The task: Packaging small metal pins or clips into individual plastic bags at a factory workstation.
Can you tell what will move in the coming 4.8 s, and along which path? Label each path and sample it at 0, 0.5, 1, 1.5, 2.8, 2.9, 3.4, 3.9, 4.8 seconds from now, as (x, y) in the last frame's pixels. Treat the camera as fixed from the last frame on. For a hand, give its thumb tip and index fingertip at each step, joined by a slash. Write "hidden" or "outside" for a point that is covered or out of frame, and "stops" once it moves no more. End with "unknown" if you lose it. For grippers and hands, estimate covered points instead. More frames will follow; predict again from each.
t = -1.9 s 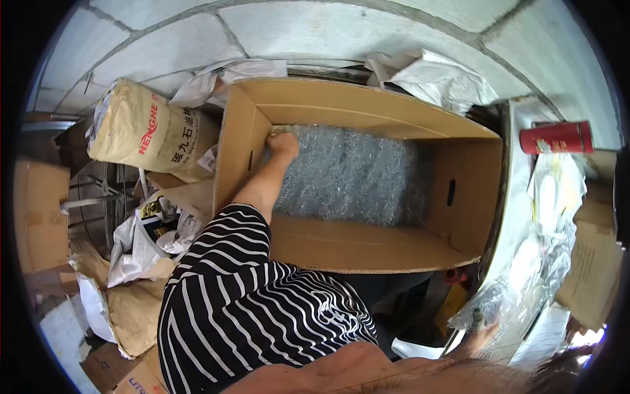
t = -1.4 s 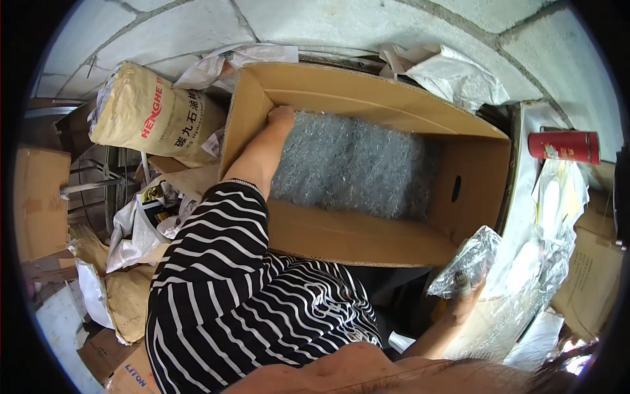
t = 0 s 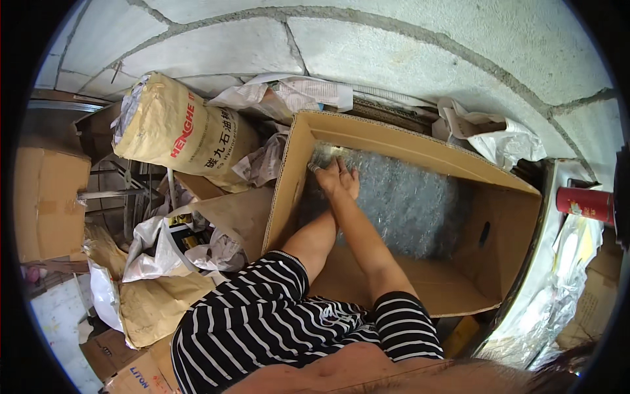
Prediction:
crumpled newspaper: hidden hidden (566, 307) (566, 307) (566, 307) (566, 307) (568, 288) (543, 312) (511, 380)
hand rake with black and red handle: hidden hidden hidden hidden (533, 365) (533, 365) (533, 365) (517, 365) outside
tangled clump of metal pins: hidden hidden hidden hidden (554, 333) (554, 333) (554, 333) (540, 351) outside
left hand: (350, 172)/(334, 159) (344, 165)/(333, 154) (315, 169)/(318, 163) (316, 173)/(315, 168) (528, 309)/(523, 304) (530, 325)/(527, 321) (565, 293)/(579, 277) (551, 312)/(552, 311) (517, 382)/(522, 381)
right hand: (315, 168)/(331, 157) (392, 193)/(391, 180) (473, 316)/(475, 302) (453, 326)/(459, 315) outside outside (510, 382)/(513, 384) (503, 370)/(503, 371) outside

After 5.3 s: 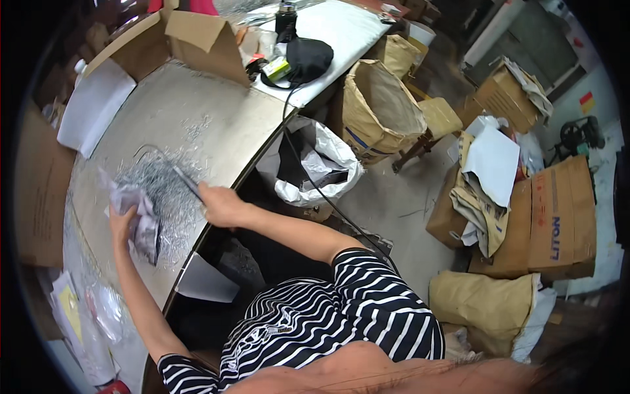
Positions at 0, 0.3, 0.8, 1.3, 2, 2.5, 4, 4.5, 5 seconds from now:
crumpled newspaper: (137, 215) (114, 236) (99, 179) (83, 277) (75, 266) stops
hand rake with black and red handle: (188, 183) (174, 204) (156, 210) (129, 147) (150, 146) (126, 106) (141, 92) (142, 101) (142, 101)
tangled clump of metal pins: (165, 183) (135, 206) (119, 188) (102, 115) (114, 126) (95, 82) (125, 96) (117, 111) (117, 111)
left hand: (133, 208)/(120, 197) (101, 232)/(102, 227) (78, 170)/(70, 179) (81, 285)/(67, 276) (173, 246)/(160, 225) (73, 190)/(69, 187) (80, 182)/(83, 182) (79, 217)/(81, 211) (185, 350)/(183, 344)
right hand: (206, 206)/(206, 194) (183, 222)/(177, 216) (159, 218)/(157, 220) (130, 148)/(129, 155) (160, 154)/(161, 154) (132, 115)/(135, 117) (146, 98)/(145, 88) (109, 175)/(107, 177) (124, 173)/(124, 173)

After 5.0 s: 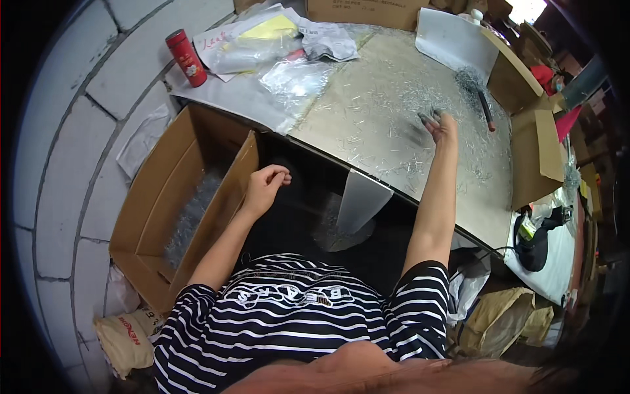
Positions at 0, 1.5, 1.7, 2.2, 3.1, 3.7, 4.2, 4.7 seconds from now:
small clear plastic bag: hidden (305, 107) (313, 110) (323, 154) (344, 225) (340, 233) (336, 230) (344, 232)
left hand: (283, 173)/(288, 171) (292, 133)/(296, 125) (299, 123)/(307, 117) (322, 156)/(325, 141) (342, 210)/(343, 211) (333, 233)/(333, 226) (341, 214)/(348, 220) (335, 211)/(350, 224)
right hand: (438, 106)/(435, 104) (342, 120)/(325, 108) (401, 153)/(396, 139) (380, 161)/(388, 143) (351, 217)/(352, 210) (426, 174)/(430, 170) (383, 162)/(388, 146) (382, 226)/(379, 214)

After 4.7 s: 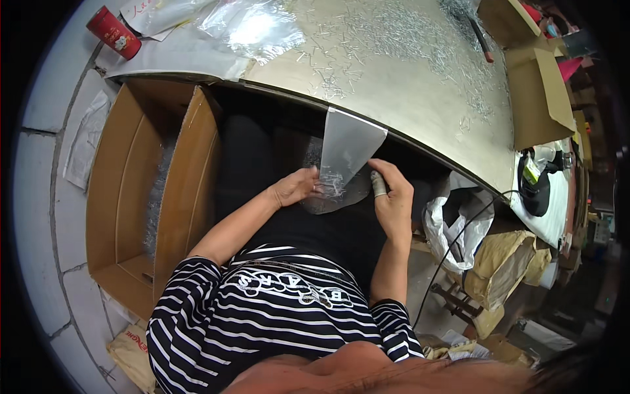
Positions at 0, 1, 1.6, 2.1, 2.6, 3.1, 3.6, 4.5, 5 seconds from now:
small clear plastic bag: (330, 187) (333, 198) (521, 161) (515, 161) stops
small clear plastic bag: hidden hidden hidden hidden (281, 56) (323, 110) (327, 184) (325, 180) (321, 183)
left hand: (315, 162)/(335, 174) (342, 175)/(351, 175) (320, 168)/(329, 172) (368, 117)/(360, 77) (296, 94)/(292, 67) (306, 85)/(313, 89) (324, 165)/(328, 161) (329, 164)/(325, 155) (300, 147)/(319, 172)
right hand: (378, 176)/(372, 162) (345, 185)/(347, 180) (520, 161)/(522, 162) (453, 100)/(462, 87) (390, 90)/(397, 69) (345, 124)/(351, 105) (341, 167)/(341, 162) (371, 79)/(373, 58) (354, 116)/(351, 96)

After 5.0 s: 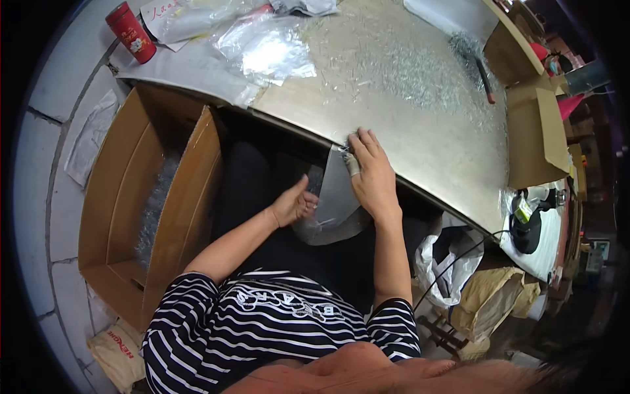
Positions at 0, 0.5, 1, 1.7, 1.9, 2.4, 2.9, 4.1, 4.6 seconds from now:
small clear plastic bag: (318, 216) (327, 221) (321, 240) (468, 206) (503, 192) (505, 200) stops
small clear plastic bag: hidden hidden hidden hidden hidden hidden (307, 96) (328, 228) (323, 224)
left hand: (301, 177)/(317, 203) (325, 231)/(333, 215) (324, 226)/(330, 229) (326, 198)/(337, 208) (330, 211)/(337, 216) (298, 129)/(304, 109) (307, 132)/(310, 114) (312, 220)/(309, 214) (321, 189)/(335, 202)
right hand: (357, 155)/(356, 135) (354, 219)/(350, 200) (340, 219)/(337, 208) (478, 208)/(480, 205) (508, 192)/(511, 190) (400, 107)/(402, 86) (389, 129)/(383, 108) (352, 220)/(352, 219) (383, 139)/(381, 112)

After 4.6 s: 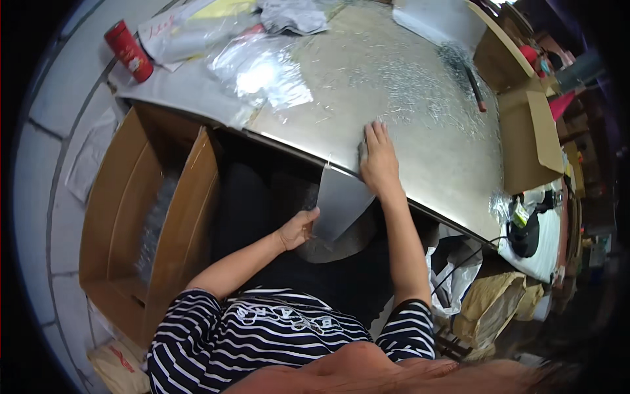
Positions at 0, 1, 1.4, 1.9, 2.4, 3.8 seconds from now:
small clear plastic bag: (319, 239) (321, 240) (318, 241) (314, 246) (337, 243) (501, 203)
left hand: (315, 205)/(331, 217) (320, 242)/(327, 228) (309, 245)/(322, 233) (320, 253)/(328, 241) (322, 218)/(334, 218) (298, 141)/(297, 143)
right hand: (373, 152)/(370, 126) (342, 226)/(337, 207) (352, 206)/(343, 180) (335, 236)/(328, 222) (340, 228)/(340, 226) (348, 85)/(354, 71)

